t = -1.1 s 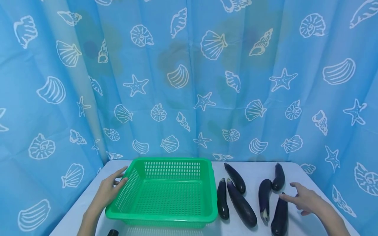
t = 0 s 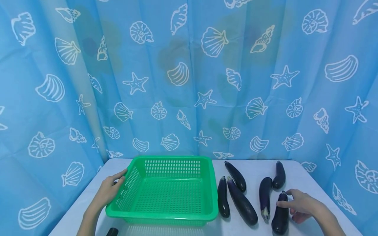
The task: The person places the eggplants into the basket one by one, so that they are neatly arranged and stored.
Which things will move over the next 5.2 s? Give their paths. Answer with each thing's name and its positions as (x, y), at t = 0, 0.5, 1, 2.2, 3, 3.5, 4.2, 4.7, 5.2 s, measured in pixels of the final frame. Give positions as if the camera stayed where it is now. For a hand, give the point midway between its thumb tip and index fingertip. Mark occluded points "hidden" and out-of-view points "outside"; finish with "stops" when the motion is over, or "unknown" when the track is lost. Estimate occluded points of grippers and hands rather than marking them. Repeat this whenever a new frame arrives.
dark purple eggplant: (281, 214) (280, 213) (281, 214) (280, 208) (261, 195) (251, 190) (230, 183) (216, 183) (206, 184)
right hand: (282, 197) (281, 196) (280, 196) (276, 186) (258, 175) (248, 171) (227, 165) (214, 164) (205, 165)

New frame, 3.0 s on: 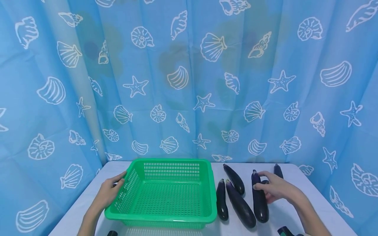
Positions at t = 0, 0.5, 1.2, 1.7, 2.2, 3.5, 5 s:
dark purple eggplant: (259, 197) (249, 192) (228, 186) (215, 185) (205, 186) (183, 193) (166, 195)
right hand: (257, 177) (246, 173) (226, 167) (213, 167) (204, 168) (184, 175) (170, 178)

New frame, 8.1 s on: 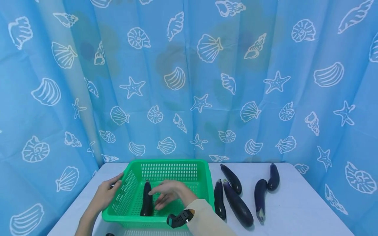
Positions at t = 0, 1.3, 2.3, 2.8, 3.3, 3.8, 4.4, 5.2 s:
right hand: (156, 190) (170, 180) (190, 180) (209, 178) (229, 176) (240, 171) (257, 164) (274, 170)

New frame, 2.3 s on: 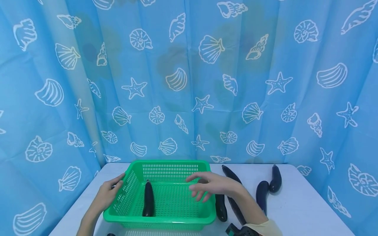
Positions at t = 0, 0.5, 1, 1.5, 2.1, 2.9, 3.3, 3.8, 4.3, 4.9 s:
right hand: (191, 181) (210, 179) (230, 177) (242, 172) (258, 166) (276, 172) (278, 175) (280, 177) (284, 179) (285, 185)

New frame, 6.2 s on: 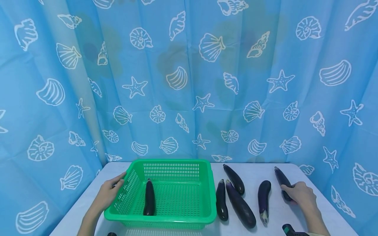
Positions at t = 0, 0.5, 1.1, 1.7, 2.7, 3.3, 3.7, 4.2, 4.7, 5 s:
dark purple eggplant: (283, 184) (284, 184) (284, 184) (282, 182) (273, 172) (266, 167) (260, 167) (250, 167) (241, 169) (236, 170)
right hand: (287, 187) (287, 187) (288, 187) (285, 183) (276, 169) (269, 163) (262, 163) (252, 163) (242, 165) (238, 167)

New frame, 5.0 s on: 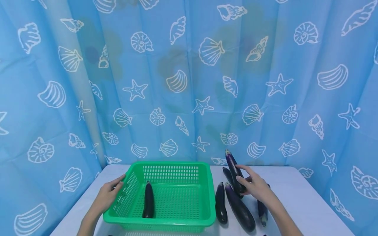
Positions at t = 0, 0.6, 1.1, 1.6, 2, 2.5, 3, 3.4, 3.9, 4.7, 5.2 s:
dark purple eggplant: (236, 172) (221, 171) (207, 168) (193, 174) (185, 180) (174, 187) (170, 189) (163, 192) (158, 198) (153, 203) (153, 203)
right hand: (237, 169) (224, 166) (209, 165) (194, 170) (187, 175) (177, 181) (171, 183) (165, 186) (162, 192) (155, 198) (154, 204)

